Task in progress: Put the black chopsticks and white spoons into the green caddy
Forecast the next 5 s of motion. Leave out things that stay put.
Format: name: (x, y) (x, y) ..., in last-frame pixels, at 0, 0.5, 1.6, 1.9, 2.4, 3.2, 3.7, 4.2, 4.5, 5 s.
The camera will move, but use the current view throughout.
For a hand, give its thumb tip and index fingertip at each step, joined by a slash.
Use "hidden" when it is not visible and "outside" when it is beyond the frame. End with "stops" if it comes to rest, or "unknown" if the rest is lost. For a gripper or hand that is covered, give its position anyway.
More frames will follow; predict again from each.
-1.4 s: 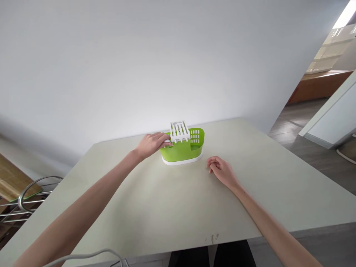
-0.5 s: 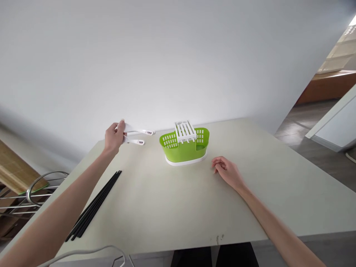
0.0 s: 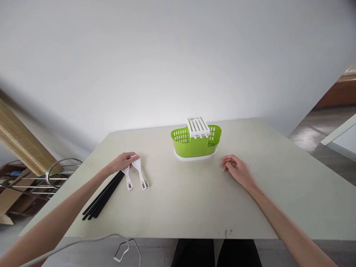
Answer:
green utensil caddy: (196, 142) (196, 142) (196, 142) (197, 145) (191, 139) (167, 139) (143, 139) (137, 139) stops
white spoon: (127, 177) (131, 183) (133, 177) stops
left hand: (141, 156)/(136, 163) (145, 161)/(135, 167) (190, 116)/(189, 112) (211, 127)/(205, 117) (195, 126)/(195, 118) (168, 130)/(166, 119) (142, 131)/(141, 120) (168, 167)/(172, 154) (178, 195)/(181, 177) (176, 194)/(181, 179)

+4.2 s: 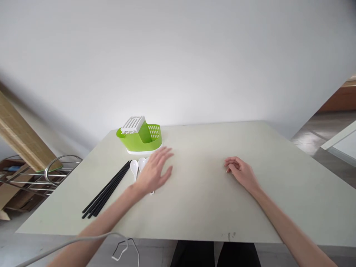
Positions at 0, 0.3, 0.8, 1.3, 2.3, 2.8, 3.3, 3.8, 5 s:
green utensil caddy: (139, 137) (139, 137) (139, 137) (139, 137) (139, 137) (142, 137) (159, 135) (192, 134) (194, 134)
left hand: (171, 166)/(175, 153) (180, 195)/(183, 177) (178, 194)/(184, 179) (155, 185)/(151, 166) (149, 184)/(140, 166) (134, 129)/(130, 122) (153, 125)/(152, 121) (190, 115)/(191, 120) (112, 191)/(109, 188)

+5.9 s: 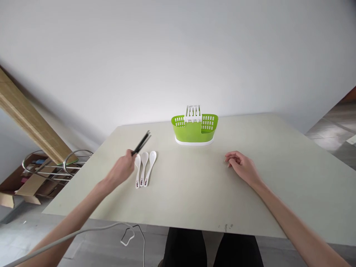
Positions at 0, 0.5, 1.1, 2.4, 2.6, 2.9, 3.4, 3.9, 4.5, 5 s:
white spoon: (138, 170) (138, 170) (141, 166) (206, 163) (206, 162) (204, 162) (196, 169) stops
bunch of white spoons: (147, 168) (147, 168) (149, 164) (212, 166) (213, 166) (214, 166) (207, 171) stops
pair of black chopsticks: (135, 151) (177, 164) (171, 174) stops
left hand: (136, 157)/(135, 158) (171, 173)/(174, 169) (151, 160)/(140, 162) (201, 175)/(201, 175) (206, 174)/(201, 173) (212, 169)/(199, 164) (186, 130)/(182, 119) (178, 133)/(176, 124) (161, 140)/(163, 146) (167, 144)/(168, 150)

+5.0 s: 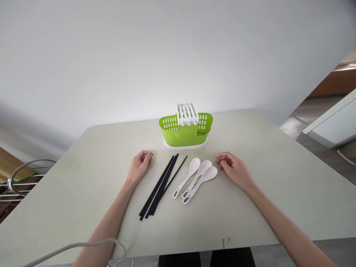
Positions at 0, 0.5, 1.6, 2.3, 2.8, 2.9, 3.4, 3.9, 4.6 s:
pair of black chopsticks: (157, 186) (157, 186) (114, 143) (165, 164) (168, 167) (169, 168) (169, 158) (131, 115) (160, 117)
left hand: (151, 151)/(153, 157) (166, 171)/(163, 166) (117, 137)/(115, 138) (155, 153)/(154, 153) (156, 158)/(160, 156) (157, 158)/(161, 157) (154, 150)/(157, 150) (119, 112)/(120, 115) (160, 112)/(158, 115)
right hand: (222, 161)/(217, 160) (222, 162)/(217, 160) (221, 162)/(216, 159) (188, 171)/(188, 183) (190, 175)/(189, 185) (191, 176)/(188, 182) (204, 173)/(196, 170) (259, 178)/(248, 176) (251, 180)/(244, 179)

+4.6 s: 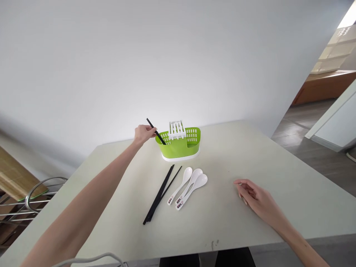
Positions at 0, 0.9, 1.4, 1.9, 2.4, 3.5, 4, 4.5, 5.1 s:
pair of black chopsticks: (159, 194) (159, 194) (151, 192) (147, 175) (135, 128) (157, 134) stops
pair of black chopsticks: (164, 194) (164, 194) (164, 194) (164, 194) (164, 194) (164, 194) (157, 194) (151, 164) (135, 127)
left hand: (158, 130)/(156, 132) (164, 185)/(163, 183) (162, 186)/(159, 187) (154, 167)/(152, 171) (133, 123)/(130, 126) (158, 153)/(155, 158) (160, 192)/(159, 190) (148, 169)/(149, 171) (139, 126)/(136, 128)

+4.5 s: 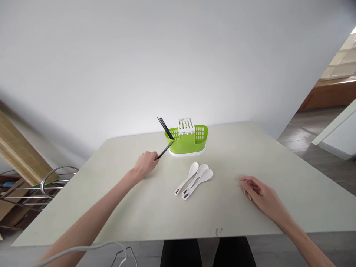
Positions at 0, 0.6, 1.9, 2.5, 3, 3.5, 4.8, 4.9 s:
white spoon: (188, 178) (188, 178) (188, 178) (188, 178) (179, 170) (184, 166) (164, 136) (164, 136)
pair of black chopsticks: (160, 156) (147, 120) (163, 127) stops
left hand: (157, 161)/(158, 163) (151, 120)/(148, 121) (167, 128)/(164, 131) (186, 169)/(182, 170) (176, 173)/(174, 178) (181, 172)/(180, 174) (142, 156)/(149, 162) (142, 155)/(149, 162)
right hand: (242, 182)/(240, 183) (242, 182)/(240, 183) (242, 181)/(240, 183) (242, 182)/(240, 183) (242, 181)/(240, 182) (187, 163)/(190, 161) (161, 137)/(166, 140) (160, 139)/(166, 140)

